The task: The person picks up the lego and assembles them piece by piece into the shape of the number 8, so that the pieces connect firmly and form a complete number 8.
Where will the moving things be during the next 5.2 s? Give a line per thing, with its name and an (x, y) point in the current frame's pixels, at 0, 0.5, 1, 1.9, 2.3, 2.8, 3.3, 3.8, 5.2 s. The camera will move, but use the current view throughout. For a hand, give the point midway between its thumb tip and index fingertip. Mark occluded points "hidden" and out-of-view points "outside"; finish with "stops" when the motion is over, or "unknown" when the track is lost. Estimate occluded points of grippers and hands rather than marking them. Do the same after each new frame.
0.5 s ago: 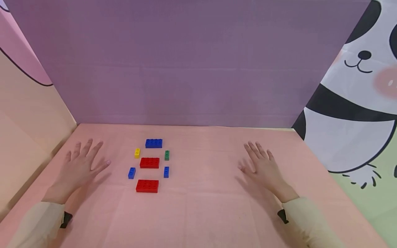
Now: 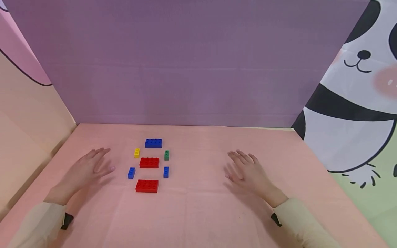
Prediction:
left hand: (123, 158) (129, 166) (134, 169) (140, 171) (141, 171) stops
right hand: (234, 162) (221, 171) (207, 178) (181, 187) (173, 187) (168, 184) (165, 184) stops

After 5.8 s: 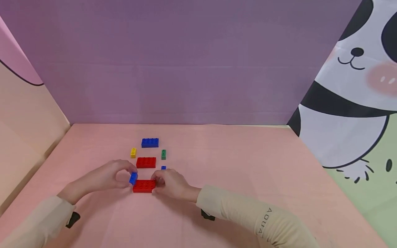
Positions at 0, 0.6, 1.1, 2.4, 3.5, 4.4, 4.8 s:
right hand: (161, 185) (161, 185) (161, 185) (161, 185) (164, 183) (171, 166) (171, 167)

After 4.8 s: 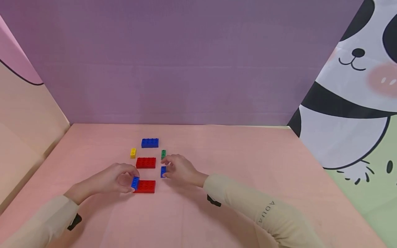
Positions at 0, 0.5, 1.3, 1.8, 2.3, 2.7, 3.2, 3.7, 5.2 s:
small blue lego brick: (163, 172) (163, 171) (163, 170) (160, 173) (154, 179) (152, 182) stops
right hand: (171, 168) (172, 170) (171, 169) (168, 171) (163, 177) (161, 180) stops

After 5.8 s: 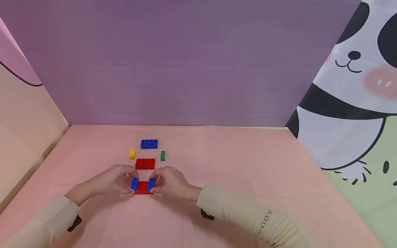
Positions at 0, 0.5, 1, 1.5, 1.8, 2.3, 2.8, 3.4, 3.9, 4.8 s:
left hand: (147, 184) (146, 184) (147, 184) (147, 183) (146, 183) (145, 182) (144, 169) (146, 160) (148, 163) (150, 163)

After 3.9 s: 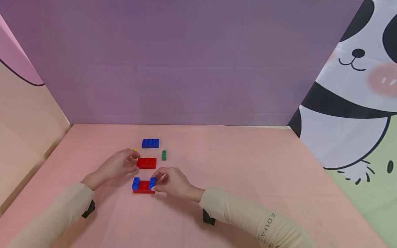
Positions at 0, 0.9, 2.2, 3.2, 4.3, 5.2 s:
large red lego brick: (146, 163) (147, 163) (141, 161) (142, 171) (142, 180) (143, 180)
left hand: (149, 162) (151, 162) (144, 161) (145, 170) (147, 179) (147, 179)

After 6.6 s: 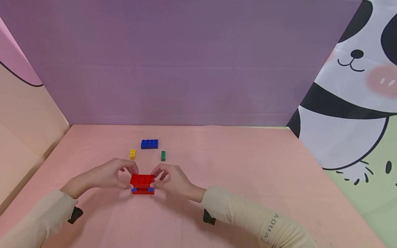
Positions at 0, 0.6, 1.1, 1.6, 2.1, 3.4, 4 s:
left hand: (145, 179) (145, 180) (145, 179) (145, 179) (143, 175) (143, 150) (144, 153)

